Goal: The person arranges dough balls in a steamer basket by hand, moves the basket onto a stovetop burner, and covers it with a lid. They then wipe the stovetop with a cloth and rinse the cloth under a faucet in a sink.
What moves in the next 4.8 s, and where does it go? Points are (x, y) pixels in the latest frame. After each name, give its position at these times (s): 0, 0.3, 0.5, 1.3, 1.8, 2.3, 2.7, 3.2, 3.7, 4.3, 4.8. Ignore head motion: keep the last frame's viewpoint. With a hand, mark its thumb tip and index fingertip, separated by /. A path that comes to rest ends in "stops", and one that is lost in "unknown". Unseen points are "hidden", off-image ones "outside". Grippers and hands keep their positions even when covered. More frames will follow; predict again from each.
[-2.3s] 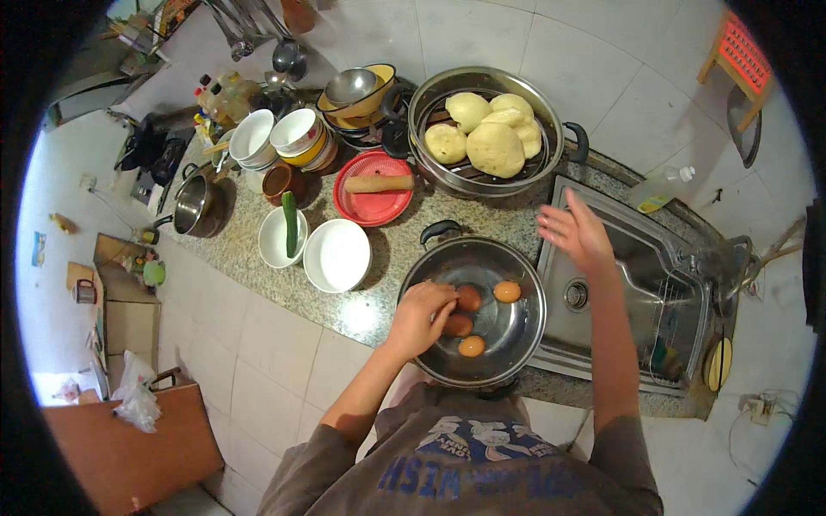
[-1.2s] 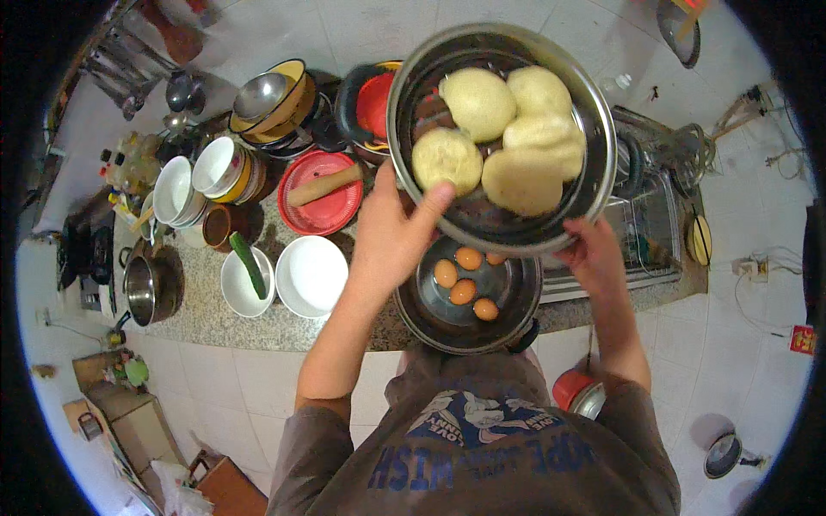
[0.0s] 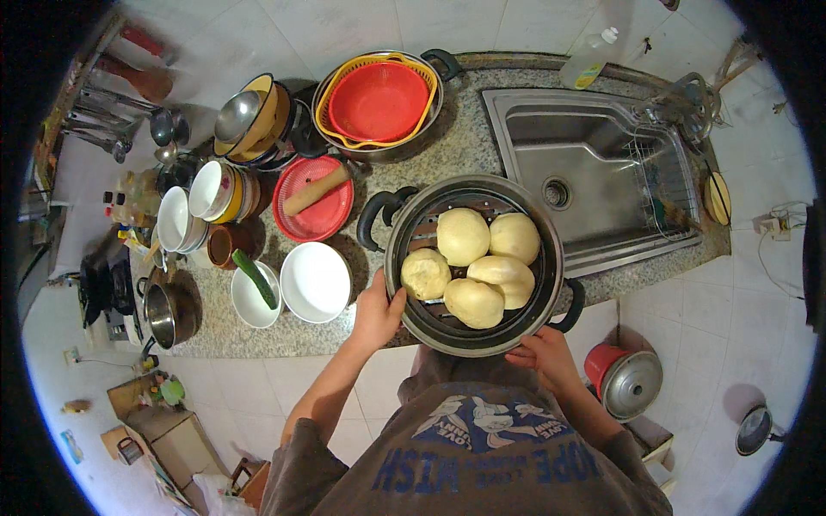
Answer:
round pale yellow dough ball: (514, 239) (514, 239) (514, 239) (514, 239) (514, 239) (514, 239) (514, 239) (507, 242) (504, 239) (499, 223) (493, 210)
large whitish dough ball: (502, 280) (503, 278) (503, 278) (492, 287) (538, 253) (532, 251) (516, 287) (495, 302) (499, 290) (511, 271) (507, 257)
flattish pale yellow dough ball: (474, 302) (473, 301) (473, 301) (436, 320) (447, 314) (469, 295) (505, 347) (497, 333) (503, 319) (509, 298) (503, 277)
left hand: (402, 290)/(394, 272) (407, 286)/(394, 268) (408, 280)/(393, 256) (454, 341)/(425, 310) (430, 342)/(438, 289) (457, 313)/(450, 275) (505, 371)/(502, 329) (502, 356)/(493, 311) (511, 338)/(499, 296) (514, 313)/(500, 272) (513, 293)/(493, 254)
right hand: (522, 335)/(512, 329) (526, 341)/(520, 345) (549, 305)/(545, 295) (493, 292)/(494, 260) (540, 249)/(523, 281) (531, 258)/(529, 283) (518, 275)/(511, 299) (520, 253)/(501, 215) (518, 252)/(489, 219) (506, 233)/(474, 211) (496, 189)/(476, 181)

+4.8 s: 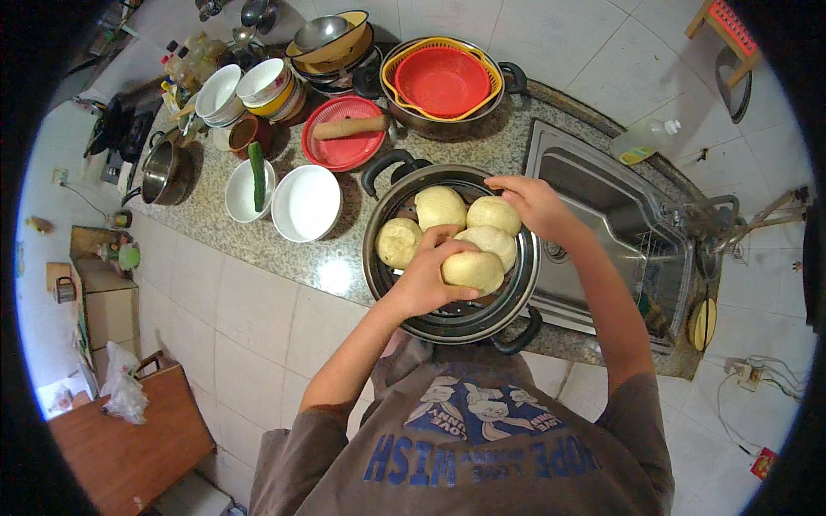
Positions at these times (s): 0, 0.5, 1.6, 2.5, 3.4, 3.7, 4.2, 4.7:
small pale yellow dough ball: (399, 243) (399, 243) (399, 243) (413, 238) (469, 253) (467, 250) (416, 248) (421, 250)
round pale yellow dough ball: (440, 210) (440, 210) (431, 192) (449, 199) stops
flattish pale yellow dough ball: (472, 271) (471, 286) (459, 290) (459, 290) (459, 290) (459, 290) (453, 282) (465, 292)
left hand: (475, 296)/(474, 252) (467, 309)/(475, 267) (429, 224)/(411, 168) (408, 245)/(418, 198) (452, 254)/(444, 224) (453, 265)/(452, 227) (393, 247)/(422, 235) (401, 246)/(425, 234)
right hand: (504, 198)/(490, 183) (508, 234)/(500, 216) (517, 253)/(523, 224) (511, 266)/(518, 233) (475, 280)/(477, 245) (481, 276)/(482, 246) (457, 307)/(470, 270) (470, 309)/(479, 277)

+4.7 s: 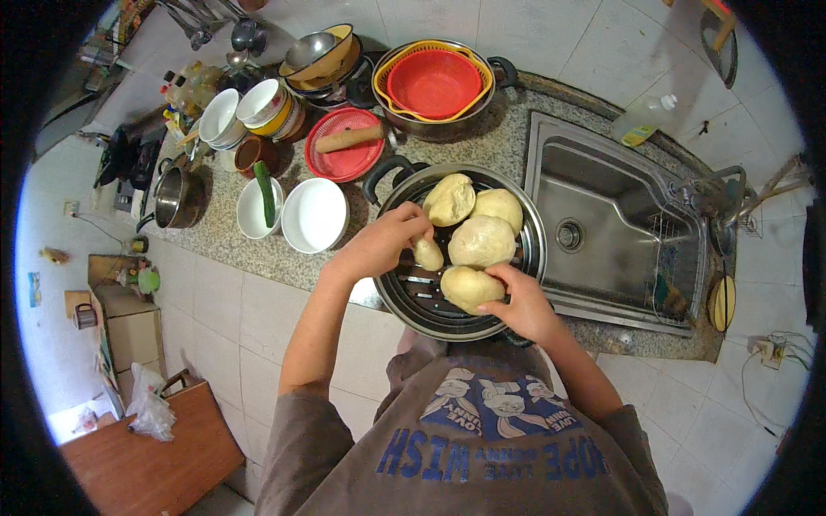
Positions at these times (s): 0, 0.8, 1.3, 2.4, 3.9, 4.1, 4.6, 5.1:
small pale yellow dough ball: (427, 252) (436, 249) (442, 251) (485, 259) (481, 261) (481, 261) (490, 255) (491, 258)
large whitish dough ball: (481, 243) (482, 242) (511, 225) (458, 226) (372, 224) (422, 271) (469, 289) (460, 289)
flattish pale yellow dough ball: (471, 289) (476, 292) (476, 292) (476, 292) (427, 250) (445, 245) stops
left hand: (409, 249)/(431, 236) (439, 254)/(429, 210) (449, 263)/(427, 226) (457, 252)/(444, 213) (370, 249)/(354, 212) (418, 306)/(412, 250) (455, 312)/(465, 268) (447, 263)/(440, 226)
right hand: (481, 306)/(488, 273) (487, 255)/(508, 225) (526, 229)/(534, 210) (495, 291)/(496, 248) (462, 242)/(460, 222) (508, 231)/(508, 221) (493, 272)/(497, 241) (500, 251)/(504, 236)

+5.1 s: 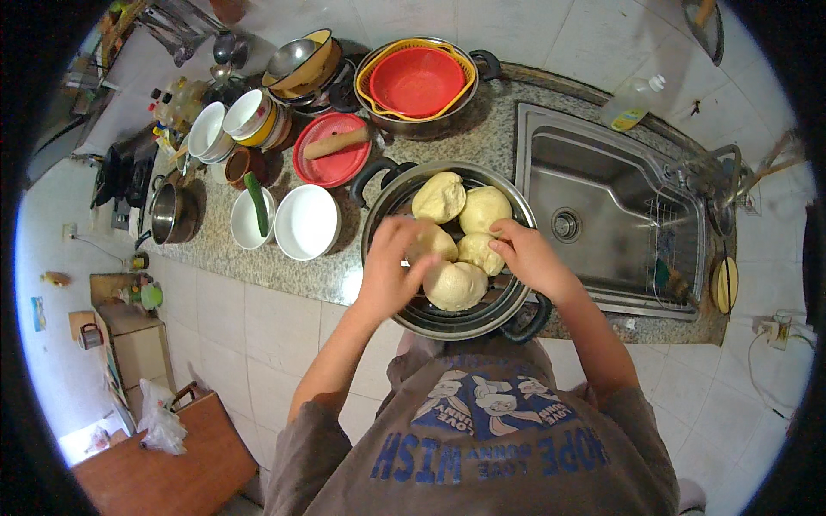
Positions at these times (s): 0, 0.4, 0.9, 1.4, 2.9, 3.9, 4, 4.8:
round pale yellow dough ball: (439, 197) (447, 195) (442, 220) (443, 221) (446, 232) (446, 205) stops
round pale yellow dough ball: (485, 210) (483, 211) (483, 210) (481, 212) (491, 226) stops
left hand: (437, 262)/(428, 225) (452, 220)/(441, 175) (429, 238)/(451, 210) (436, 240)/(446, 212) (439, 220)/(428, 216) (405, 209)/(404, 195) (395, 204)/(395, 192) (404, 200)/(408, 193)
right hand: (491, 245)/(495, 230) (490, 228)/(501, 203) (481, 239)/(490, 210) (476, 245)/(496, 201) (496, 231)/(503, 213) (560, 248)/(560, 235) (561, 253)/(562, 240) (547, 332)/(528, 323)

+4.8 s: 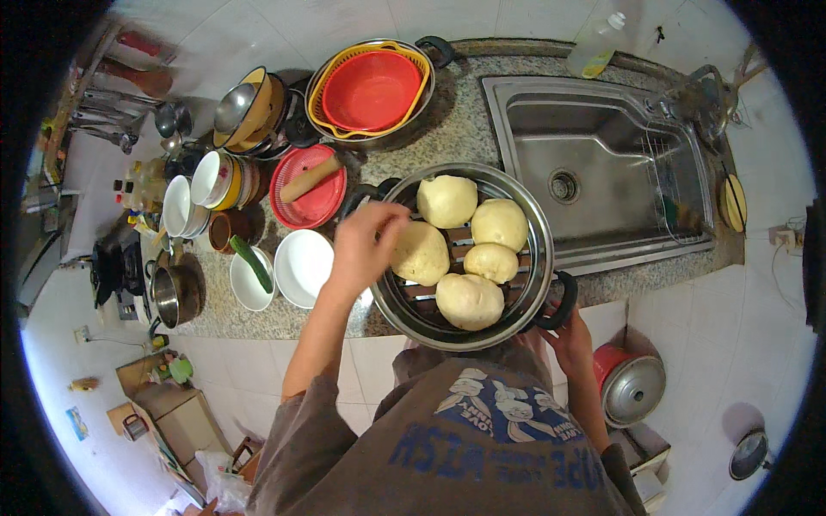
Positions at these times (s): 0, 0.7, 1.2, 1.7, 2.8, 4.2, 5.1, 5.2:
steel steamer basket with black handles: (462, 255) (459, 258) (407, 318) (232, 443) (129, 372) (113, 264) stops
steel pot with eggs: (460, 263) (465, 261) (464, 275) (325, 356) (171, 355) (170, 232) stops
small pale yellow dough ball: (490, 263) (491, 263) (446, 299) (220, 436) (118, 365) (116, 254) stops
round pale yellow dough ball: (447, 201) (445, 203) (352, 279) (200, 430) (118, 374) (112, 249) stops
round pale yellow dough ball: (498, 224) (501, 225) (437, 237) (218, 388) (119, 355) (118, 240) stops
large whitish dough ball: (470, 301) (471, 301) (458, 349) (251, 466) (126, 376) (115, 273) stops
flattish pale yellow dough ball: (418, 253) (418, 255) (376, 341) (238, 462) (131, 387) (112, 271) stops
silver stove knob: hidden hidden hidden hidden (105, 337) hidden (143, 303) (146, 304)
left hand: (399, 222)/(400, 213) (351, 197)/(376, 196) (299, 328)/(320, 315) (223, 457)/(233, 442) (134, 403)/(139, 394) (117, 261)/(122, 260) (146, 303)/(147, 298) (148, 303)/(149, 298)
right hand: (576, 305)/(555, 301) (587, 292)/(559, 276) (588, 227)/(552, 224) (267, 310)/(265, 334) (121, 318)/(125, 331) (131, 228)/(142, 229) (141, 307)/(144, 305) (139, 311)/(140, 305)

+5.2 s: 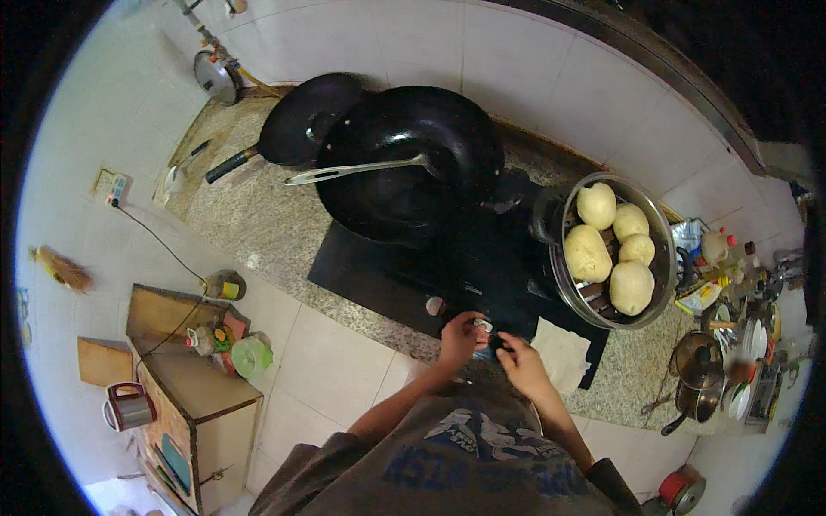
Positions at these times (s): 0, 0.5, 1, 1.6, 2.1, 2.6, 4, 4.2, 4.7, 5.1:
steel steamer basket with black handles: (614, 252) (614, 252) (614, 252) (614, 252) (614, 252) (614, 252) (608, 247) (605, 243) stops
steel pot with eggs: (592, 261) (592, 261) (592, 261) (592, 261) (592, 261) (592, 261) (565, 245) (554, 237) (548, 223) (546, 225)
small pale yellow dough ball: (638, 250) (638, 250) (638, 250) (638, 250) (638, 250) (638, 250) (632, 243) (628, 242) stops
large whitish dough ball: (631, 288) (631, 288) (631, 288) (631, 288) (631, 288) (631, 288) (625, 280) (620, 278) stops
flattish pale yellow dough ball: (587, 254) (587, 254) (587, 254) (587, 254) (587, 254) (587, 254) (573, 243) (567, 238) (567, 226) (564, 231)
left hand: (483, 329)/(484, 318) (485, 331)/(483, 316) (487, 328)/(485, 317) (493, 329)/(491, 317) (497, 328)/(493, 317) (498, 328)/(495, 317) (531, 197)/(531, 197) (527, 190)/(526, 190) (513, 168)/(533, 184) (501, 173)/(524, 193)
right hand: (502, 351)/(504, 337) (474, 360)/(478, 339) (487, 373)/(492, 356) (491, 381)/(498, 366) (491, 383)/(498, 369) (490, 385)/(496, 369) (688, 285)/(670, 272) (677, 281)/(665, 268) (676, 271)/(666, 263) (677, 273)/(664, 265)

